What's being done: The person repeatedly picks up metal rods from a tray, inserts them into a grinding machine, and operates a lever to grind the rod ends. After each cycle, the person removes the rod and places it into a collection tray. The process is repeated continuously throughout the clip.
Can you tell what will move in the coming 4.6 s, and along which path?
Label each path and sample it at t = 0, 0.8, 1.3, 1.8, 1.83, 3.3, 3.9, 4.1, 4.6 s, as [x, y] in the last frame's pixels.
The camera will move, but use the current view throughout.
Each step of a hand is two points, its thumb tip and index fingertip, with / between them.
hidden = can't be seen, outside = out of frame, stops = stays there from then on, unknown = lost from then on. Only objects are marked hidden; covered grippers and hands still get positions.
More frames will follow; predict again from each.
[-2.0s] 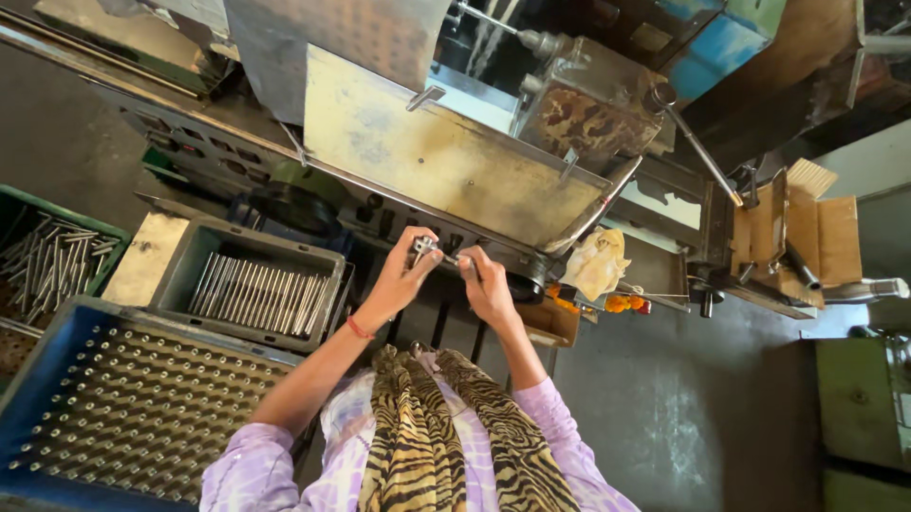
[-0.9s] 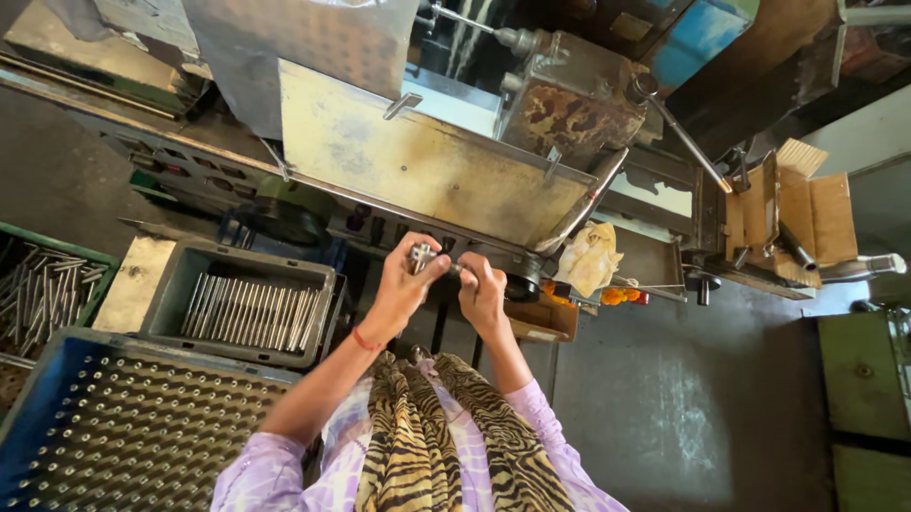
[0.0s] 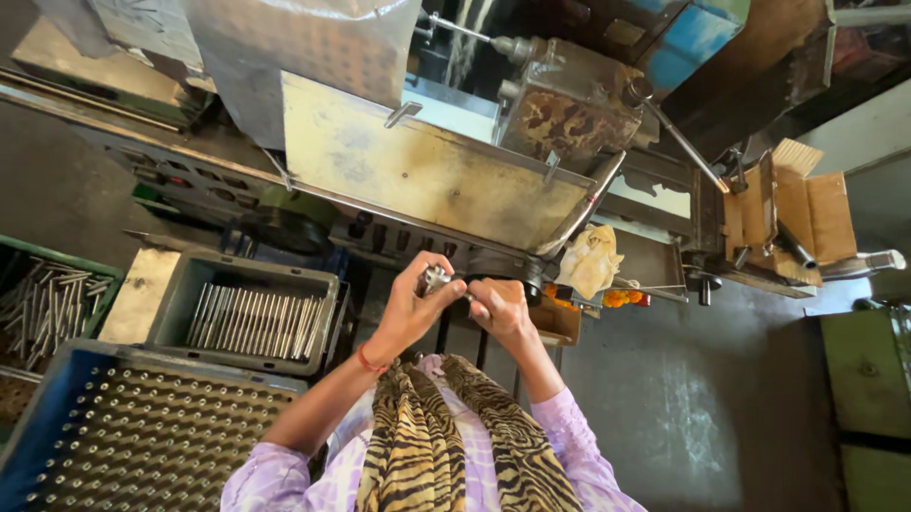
steel rod: [430, 282] [389, 336] [401, 283] [477, 168] [486, 148] [455, 41] [456, 37] stops
steel rod: [461, 30] [461, 30] [461, 30] [461, 30] [461, 30] [448, 47] [448, 44] [449, 42] [451, 52]
metal ring clamp with screw: [436, 276] [401, 286] [404, 269] [508, 113] [508, 90] [427, 31] [428, 27] stops
long steel lever: [688, 146] [688, 146] [688, 146] [688, 146] [688, 146] [672, 159] [677, 155] [678, 154] [687, 148]
left hand: [461, 284]/[448, 274] [421, 285]/[414, 283] [429, 270]/[421, 269] [513, 120]/[512, 121] [514, 99]/[512, 101] [451, 27]/[423, 24] [449, 19]/[422, 20] [450, 18]/[423, 19] [441, 11]/[425, 16]
right hand: [466, 303]/[469, 290] [439, 324]/[452, 327] [456, 298]/[457, 300] [570, 162]/[573, 165] [597, 151]/[596, 151] [706, 187]/[702, 210] [703, 201]/[706, 219] [700, 205]/[709, 214] [687, 241]/[707, 244]

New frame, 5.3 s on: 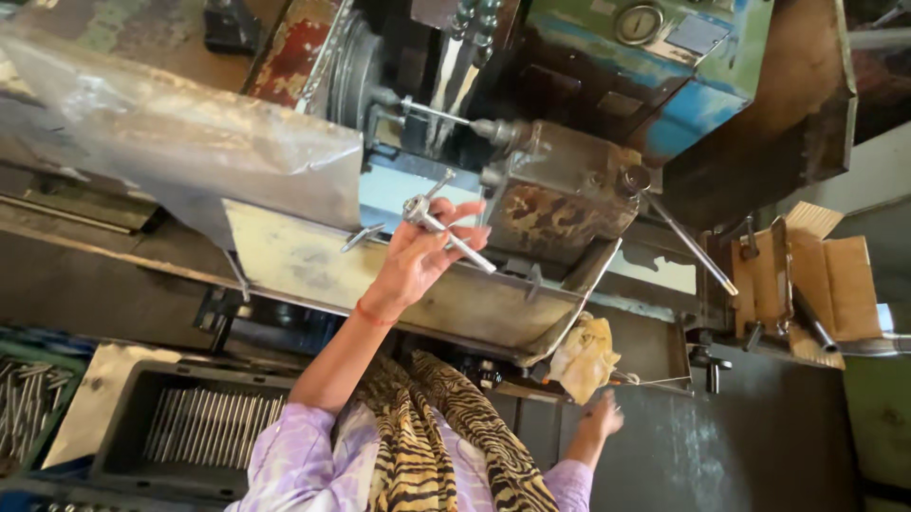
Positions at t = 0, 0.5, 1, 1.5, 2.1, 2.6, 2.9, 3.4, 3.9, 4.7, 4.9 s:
steel rod: [455, 240] [320, 341] [297, 408] [303, 438] [357, 407] [429, 402] [442, 396] [445, 446] [405, 438] [364, 450] [377, 420]
metal ring clamp with screw: [417, 209] [300, 332] [259, 420] [267, 434] [305, 419] [391, 403] [395, 409] [414, 434] [359, 455] [330, 453] [337, 412]
small metal snap gauge: [534, 279] [516, 268] [306, 420] [308, 453] [380, 456] [465, 442] [476, 444] [453, 440] [437, 434] [380, 447] [391, 427]
left hand: [438, 239]/[443, 221] [293, 307]/[296, 306] [273, 381]/[275, 367] [294, 402]/[292, 389] [310, 363]/[307, 371] [396, 352]/[385, 372] [394, 356]/[386, 380] [422, 394]/[415, 393] [362, 387]/[358, 392] [375, 419]/[362, 417] [364, 372]/[352, 377]
right hand: [612, 376]/[610, 386] [518, 248]/[526, 264] [320, 395]/[328, 392] [319, 406]/[328, 421] [387, 422]/[394, 418] [468, 410]/[469, 410] [474, 415]/[474, 413] [454, 407]/[452, 423] [437, 407]/[441, 411] [379, 419]/[384, 429] [396, 405]/[395, 417]

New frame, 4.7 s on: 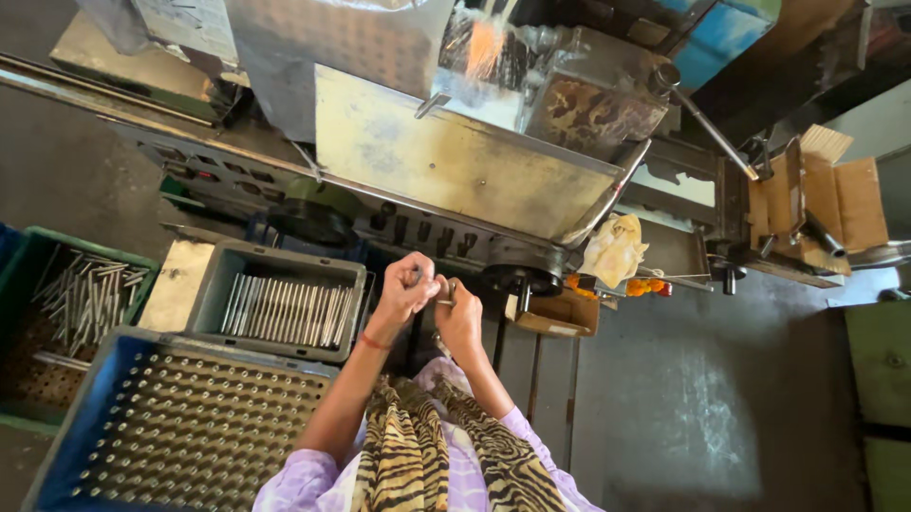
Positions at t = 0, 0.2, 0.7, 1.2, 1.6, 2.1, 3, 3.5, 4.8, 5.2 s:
steel rod: [434, 290] [442, 272] [396, 256] [417, 278] [426, 269] [429, 271] [469, 167] [494, 69] stops
metal ring clamp with screw: [413, 276] [414, 251] [397, 247] [422, 232] [433, 240] [433, 260] [489, 117] [476, 33] stops
small metal snap gauge: [446, 293] [455, 276] [569, 153] [563, 147] stops
long steel lever: [715, 134] [715, 134] [715, 134] [715, 134] [715, 134] [715, 134] [715, 134] [703, 154] stops
left hand: [436, 279]/[426, 276] [425, 242]/[414, 246] [415, 242]/[409, 245] [438, 237]/[434, 234] [450, 243]/[445, 243] [453, 263]/[446, 261] [495, 133]/[493, 129] [486, 22]/[469, 27] [476, 29]/[467, 31] [476, 26]/[465, 24]
right hand: [439, 281]/[443, 293] [455, 268]/[452, 283] [560, 138]/[569, 147] [501, 210]/[499, 210] [477, 250]/[473, 252] [466, 272]/[468, 264] [623, 173]/[623, 165] [738, 160]/[737, 179] [747, 165]/[734, 191] [745, 167]/[735, 191]

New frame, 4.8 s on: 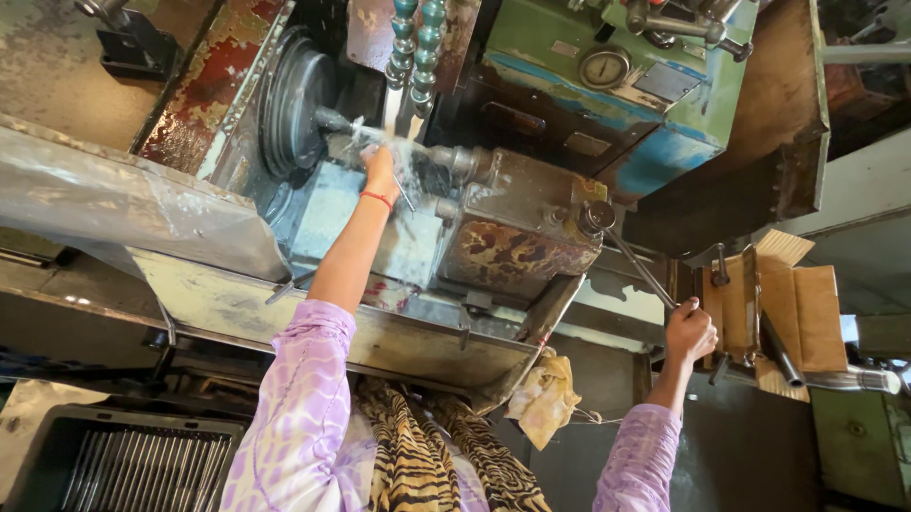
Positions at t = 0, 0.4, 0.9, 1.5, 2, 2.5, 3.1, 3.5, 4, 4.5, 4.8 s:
steel rod: [390, 139] [391, 138] [402, 160] [396, 158] [380, 152] [376, 152] [377, 150] [388, 236] [319, 357] [262, 412] [261, 437]
steel rod: [400, 188] [399, 181] [413, 180] [406, 148] [391, 144] stops
metal ring clamp with screw: [356, 129] [356, 125] [370, 136] [362, 135] [342, 140] [339, 140] [337, 143] [366, 198] [272, 362] [210, 429] [212, 460]
metal ring clamp with screw: [373, 151] [378, 147] [376, 140] [374, 131] [355, 127] stops
small metal snap gauge: [465, 324] [465, 324] [465, 324] [465, 324] [465, 324] [465, 324] [465, 324] [465, 324] [357, 379] [257, 471] [241, 491]
left hand: [391, 131]/[382, 131] [390, 128]/[381, 122] [407, 124]/[390, 122] [402, 126]/[378, 121] [383, 120]/[360, 120] [382, 122]/[350, 114] [374, 115]/[350, 119] [351, 198]/[379, 218] [263, 337]/[268, 316] [198, 397]/[192, 409] [193, 421]/[185, 437]
right hand: [696, 291]/[683, 313] [694, 293]/[685, 312] [698, 291]/[689, 310] [702, 294]/[689, 313] [700, 293]/[689, 311] [688, 300]/[681, 313] [686, 311]/[692, 326] [512, 322]/[529, 315] [385, 343]/[385, 342] [295, 418]/[303, 413] [279, 434]/[288, 429]

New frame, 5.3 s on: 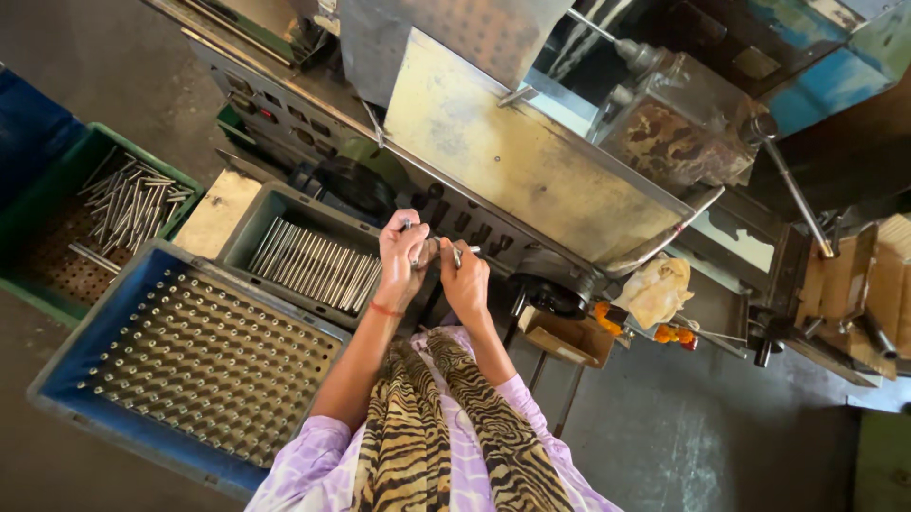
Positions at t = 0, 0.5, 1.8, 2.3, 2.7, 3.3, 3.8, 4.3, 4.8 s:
steel rod: [443, 247] [452, 255] [488, 224] [441, 217] [458, 231] [435, 243] [367, 262] [338, 264] [358, 285]
metal ring clamp with screw: [410, 245] [415, 256] [467, 196] [435, 214] [455, 229] [437, 243] [371, 260] [344, 260] [411, 210]
small metal snap gauge: [447, 253] [490, 258] [662, 184] [655, 187] stops
left hand: [420, 226]/[413, 228] [418, 222]/[409, 230] [491, 189]/[484, 202] [456, 207]/[452, 219] [474, 228]/[460, 230] [457, 229]/[442, 252] [393, 243]/[378, 270] [364, 238]/[354, 269] [362, 270]/[365, 264]
right hand: [443, 243]/[449, 255] [483, 250]/[486, 256] [632, 186]/[639, 198] [639, 328]/[634, 330] [636, 328]/[632, 336] [485, 239]/[471, 253] [423, 248]/[411, 262] [384, 237]/[373, 244] [443, 223]/[443, 217]

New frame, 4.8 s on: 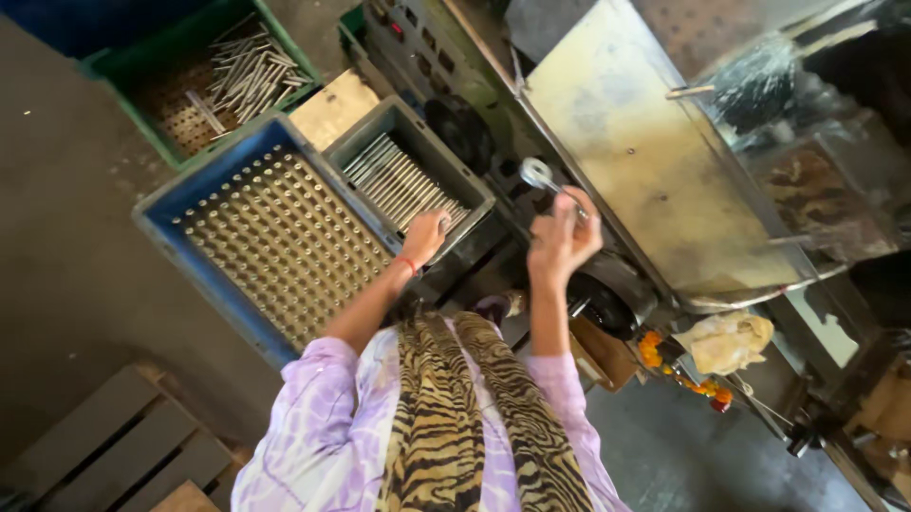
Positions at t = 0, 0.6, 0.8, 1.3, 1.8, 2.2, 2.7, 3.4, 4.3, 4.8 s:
steel rod: hidden hidden [381, 273] [516, 241] [571, 291] [598, 322] [683, 344] [622, 380] [525, 290] [690, 150]
metal ring clamp with screw: [537, 174] [536, 256] [526, 255] [524, 237] [564, 287] [631, 299] [682, 339] [659, 354] [536, 245] [722, 99]
left hand: [450, 215]/[453, 210] [394, 259]/[393, 262] [396, 255]/[391, 258] [520, 250]/[528, 226] [579, 310]/[586, 290] [652, 319]/[643, 312] [709, 364]/[701, 352] [673, 370]/[666, 365] [549, 242]/[542, 244] [737, 104]/[723, 101]
right hand: [564, 197]/[564, 192] [555, 276]/[559, 271] [545, 276]/[550, 269] [551, 262]/[548, 252] [594, 296]/[574, 307] [647, 332]/[645, 329] [703, 379]/[683, 375] [689, 401]/[666, 404] [651, 348]/[641, 355] [798, 441]/[782, 445]

